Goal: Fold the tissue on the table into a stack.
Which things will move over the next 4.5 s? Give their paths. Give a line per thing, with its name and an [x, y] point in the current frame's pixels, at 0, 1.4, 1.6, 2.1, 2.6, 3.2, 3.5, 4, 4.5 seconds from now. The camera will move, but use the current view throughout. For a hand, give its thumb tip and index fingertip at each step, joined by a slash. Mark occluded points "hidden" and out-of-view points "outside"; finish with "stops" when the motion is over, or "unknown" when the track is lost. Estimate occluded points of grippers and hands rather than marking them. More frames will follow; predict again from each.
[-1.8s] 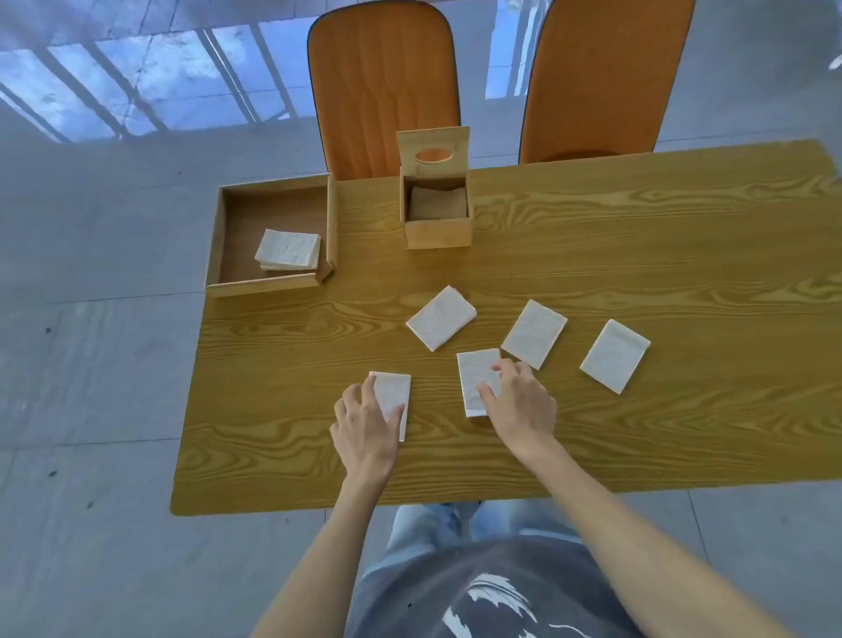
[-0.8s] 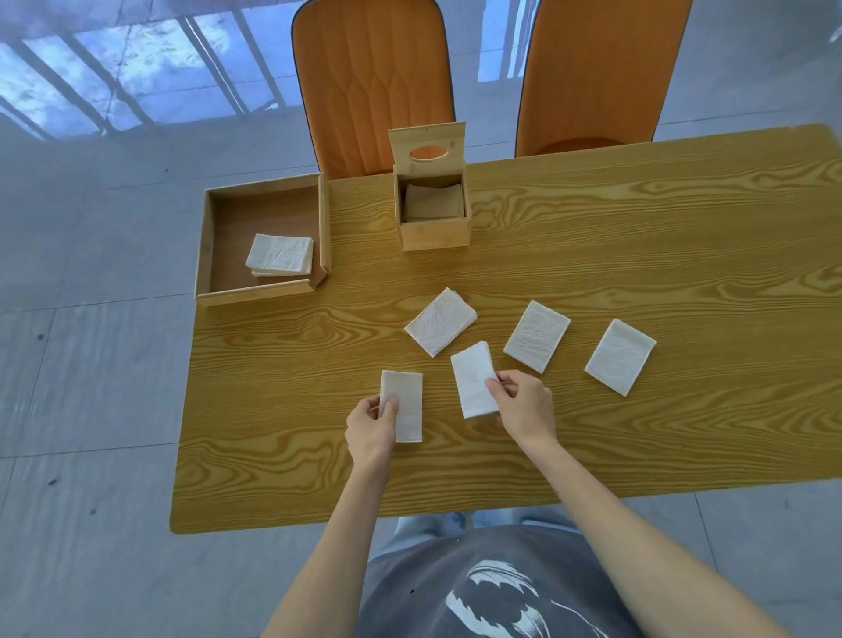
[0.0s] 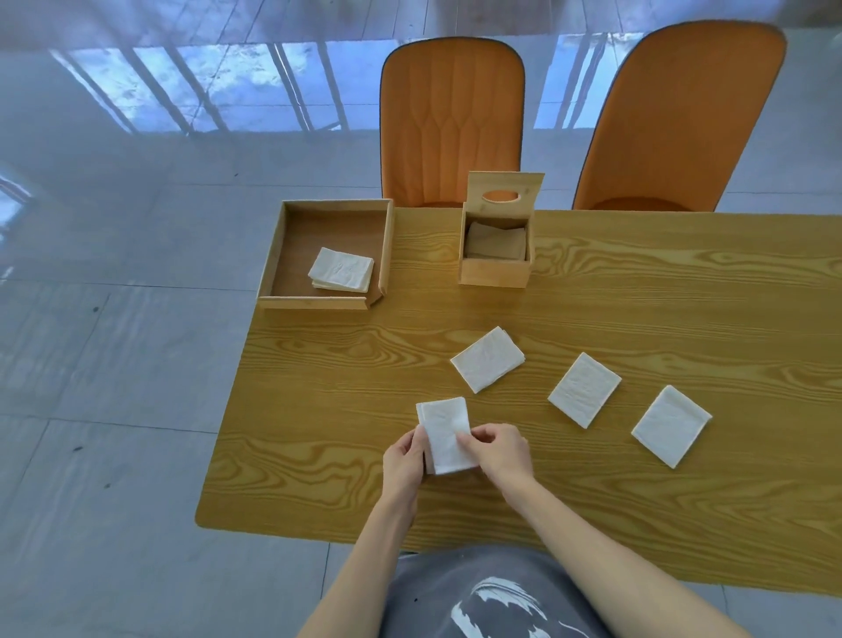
white folded tissue: [429, 445] [433, 422] [448, 422] [466, 426] [482, 424] [492, 411] [498, 408] [497, 408] [486, 417]
white folded tissue: [488, 359] [485, 353] [503, 366] [475, 422] hidden hidden hidden hidden hidden
white folded tissue: [584, 389] [584, 389] [584, 389] [584, 389] [584, 389] [585, 386] [581, 385] [563, 372] [511, 400]
left hand: [426, 428]/[439, 431] [424, 420]/[418, 416] [437, 420]/[432, 415] [461, 418]/[460, 418] [476, 427]/[470, 417] [483, 411]/[476, 401] [489, 407]/[482, 397] [487, 406]/[481, 396] [475, 398]/[483, 400]
right hand: [457, 433]/[464, 438] [496, 365]/[501, 366] [516, 378]/[522, 375] [483, 435]/[490, 429] [508, 414]/[518, 415] [587, 400]/[617, 403] [587, 397]/[601, 404] [573, 385]/[587, 376] [522, 415]/[533, 396]

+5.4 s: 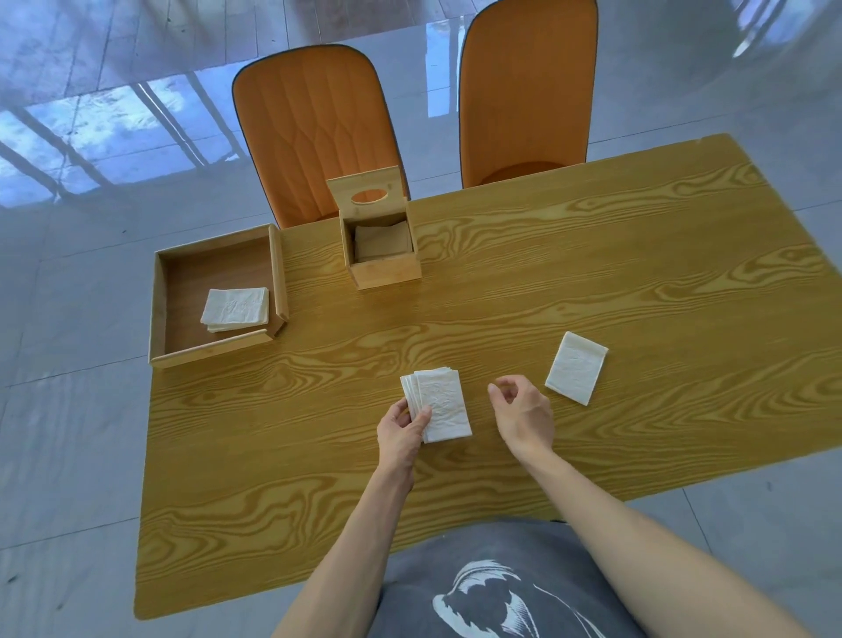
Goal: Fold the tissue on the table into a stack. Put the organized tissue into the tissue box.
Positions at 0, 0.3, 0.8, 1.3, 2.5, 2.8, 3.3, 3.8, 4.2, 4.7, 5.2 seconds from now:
white folded tissue: [437, 404] [455, 397] [462, 396] [460, 398] [458, 397] [448, 382] [429, 390] [432, 396] [427, 383] [412, 353] [372, 223]
white folded tissue: [576, 367] [576, 367] [575, 365] [557, 360] [466, 394] hidden hidden hidden hidden hidden hidden
left hand: [433, 408]/[419, 398] [453, 401]/[437, 390] [459, 399]/[443, 388] [457, 401]/[441, 391] [461, 405]/[441, 388] [449, 395]/[439, 379] [417, 404]/[410, 384] [415, 414]/[413, 391] [416, 398]/[413, 385] [395, 357]/[387, 350] [345, 214]/[338, 214]
right hand: [496, 382]/[502, 381] [576, 374]/[583, 374] [583, 379]/[599, 387] [568, 374]/[575, 373] [468, 406]/[481, 397] [456, 396]/[462, 386] [449, 390]/[444, 381] [447, 400]/[446, 386] [445, 384]/[442, 377] [433, 354]/[435, 342] [398, 214]/[405, 208]

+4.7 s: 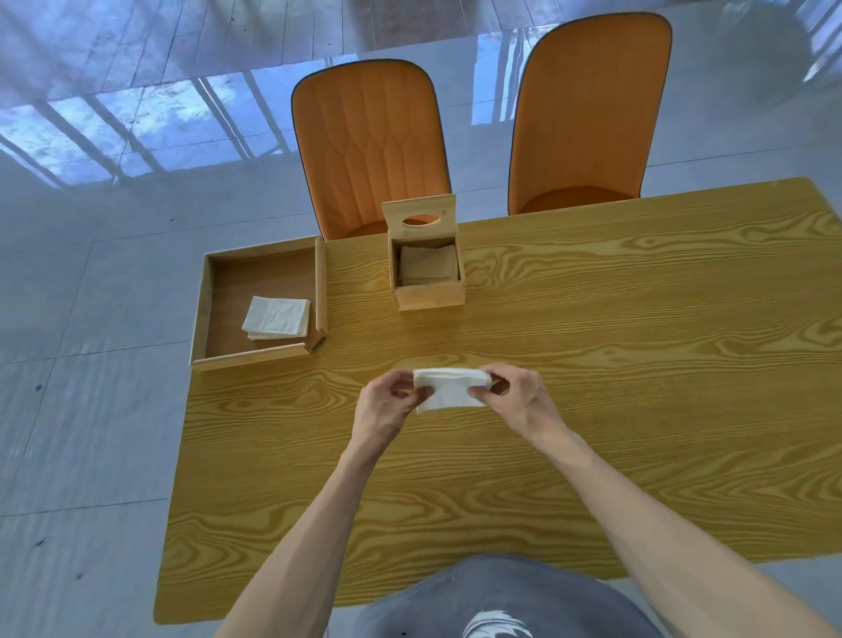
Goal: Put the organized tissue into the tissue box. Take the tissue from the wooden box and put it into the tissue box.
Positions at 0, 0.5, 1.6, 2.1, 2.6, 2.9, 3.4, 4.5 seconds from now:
white folded tissue: [450, 387] [423, 251] [418, 265] stops
left hand: [432, 390]/[424, 381] [397, 240]/[389, 239] [397, 247]/[384, 249] [339, 266]/[336, 272] [236, 308]/[235, 309] [228, 303]/[221, 301] [239, 308]/[252, 310] [246, 316]/[245, 310]
right hand: [472, 390]/[475, 377] [450, 244]/[456, 237] [449, 248]/[469, 235] [415, 252]/[426, 246] [307, 293]/[319, 293] [279, 306]/[291, 305] [269, 312]/[284, 311] [277, 314]/[283, 289]

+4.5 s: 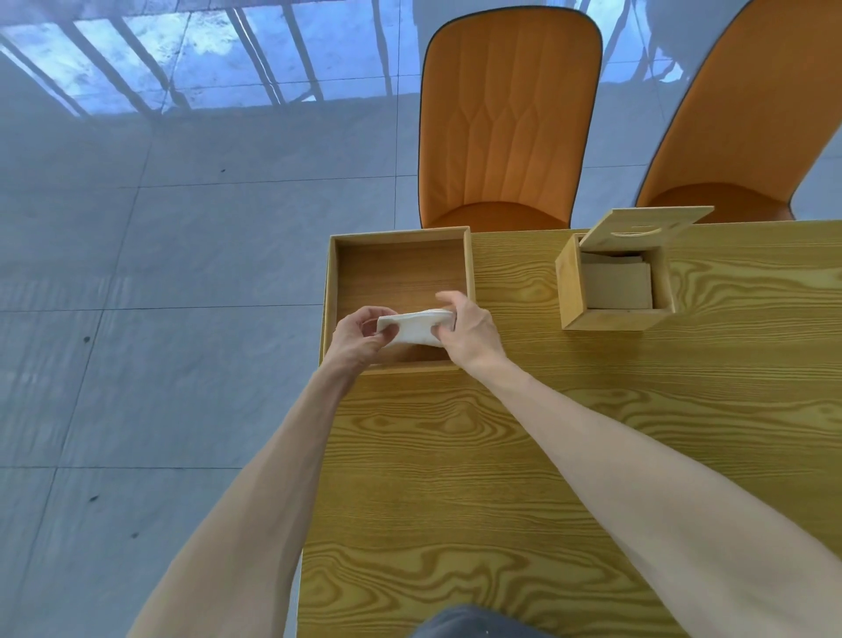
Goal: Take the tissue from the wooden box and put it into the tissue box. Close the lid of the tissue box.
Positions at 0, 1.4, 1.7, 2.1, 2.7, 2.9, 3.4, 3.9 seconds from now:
small stack of white tissues: [416, 328] [602, 287] [636, 276] [632, 287] [626, 283] stops
wooden tissue box lid with oval slot: [641, 229] [641, 229] [641, 229] [641, 229] [641, 229] [641, 229] [647, 231] [652, 250]
left hand: [400, 325]/[398, 318] [580, 282]/[566, 273] [613, 270]/[604, 255] [616, 272]/[600, 276] [594, 251]/[573, 250] [595, 214]/[581, 224] [629, 205]/[608, 212] [630, 244]/[616, 245]
right hand: [438, 327]/[440, 295] [649, 288]/[653, 275] [686, 270]/[689, 257] [674, 280]/[674, 277] [670, 260]/[685, 253] [741, 201]/[724, 215] [713, 193]/[695, 210] [712, 236]/[700, 243]

